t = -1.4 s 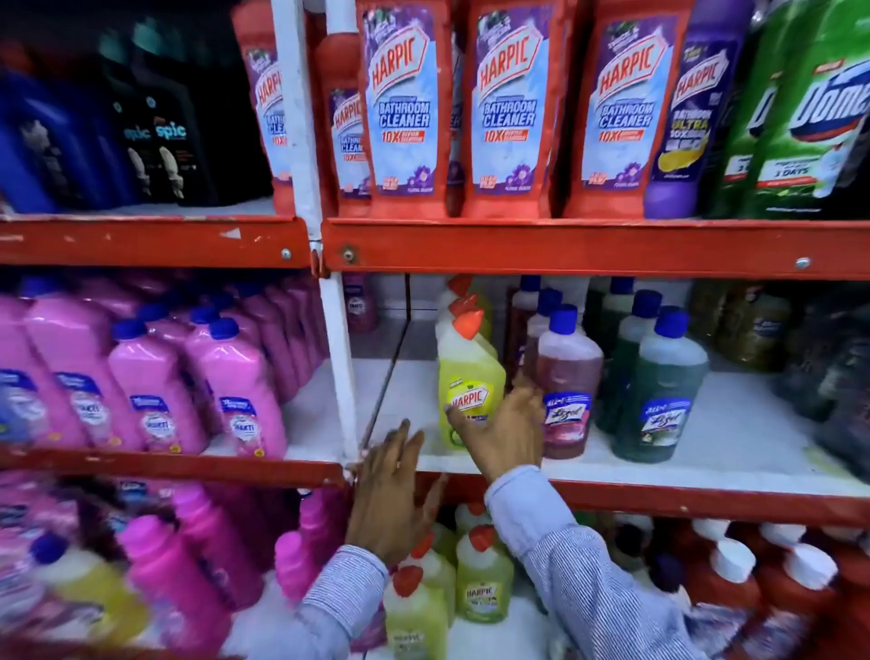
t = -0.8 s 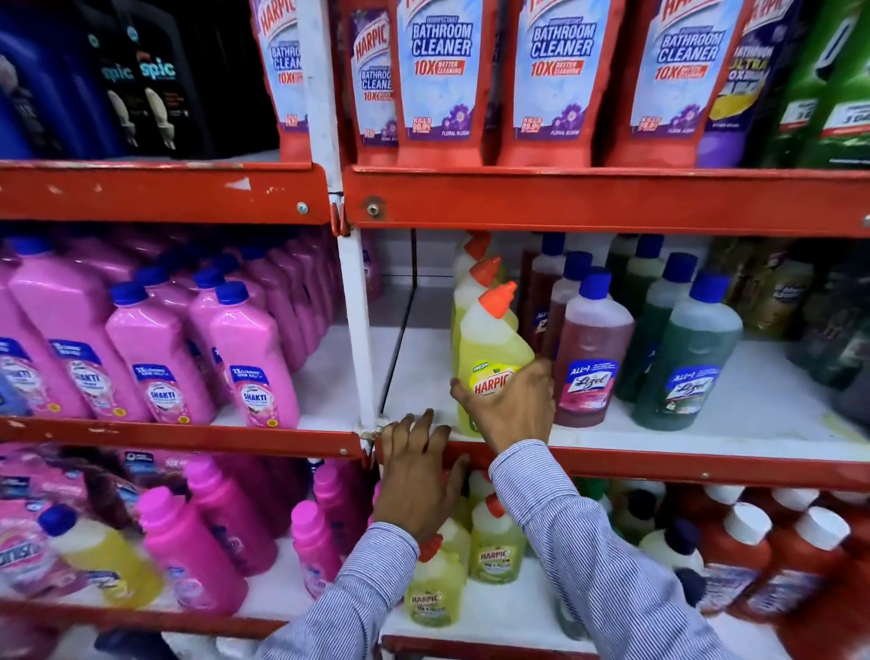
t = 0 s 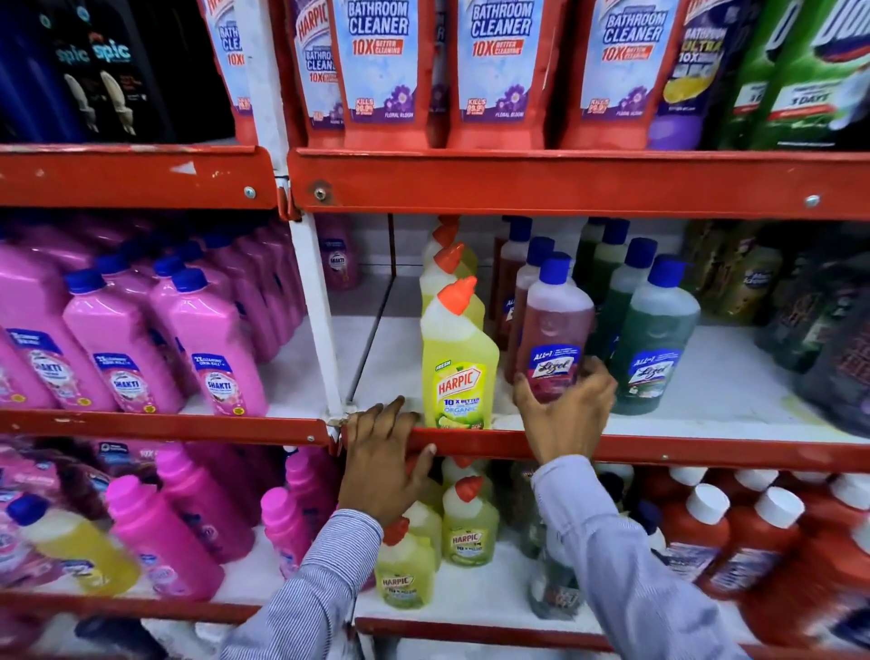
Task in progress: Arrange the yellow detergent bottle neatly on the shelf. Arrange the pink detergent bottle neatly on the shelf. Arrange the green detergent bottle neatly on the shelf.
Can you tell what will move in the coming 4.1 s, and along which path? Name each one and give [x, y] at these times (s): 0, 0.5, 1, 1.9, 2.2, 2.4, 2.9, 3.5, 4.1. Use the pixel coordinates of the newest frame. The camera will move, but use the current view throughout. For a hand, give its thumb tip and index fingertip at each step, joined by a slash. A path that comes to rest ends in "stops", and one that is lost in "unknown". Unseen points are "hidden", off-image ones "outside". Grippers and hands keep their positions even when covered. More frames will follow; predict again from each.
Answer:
pink Lizol bottle with blue cap: [555, 335] [560, 348] [566, 358] stops
green Lizol bottle with blue cap: [652, 337] [652, 337] [652, 337] [671, 361] stops
left hand: [430, 448]/[416, 424] [433, 447]/[416, 424] [433, 447]/[415, 424] [434, 449]/[413, 425] [439, 448]/[415, 421] [448, 428]/[422, 397] [454, 419]/[434, 394] [542, 428]/[520, 397] [561, 424]/[528, 388]
right hand: [515, 377]/[584, 365] [516, 394]/[582, 384] [610, 390]/[654, 381] [618, 401]/[704, 380] [627, 398]/[677, 373] [511, 416]/[514, 386] [480, 427]/[477, 389] [573, 439]/[596, 391] [611, 433]/[606, 408]

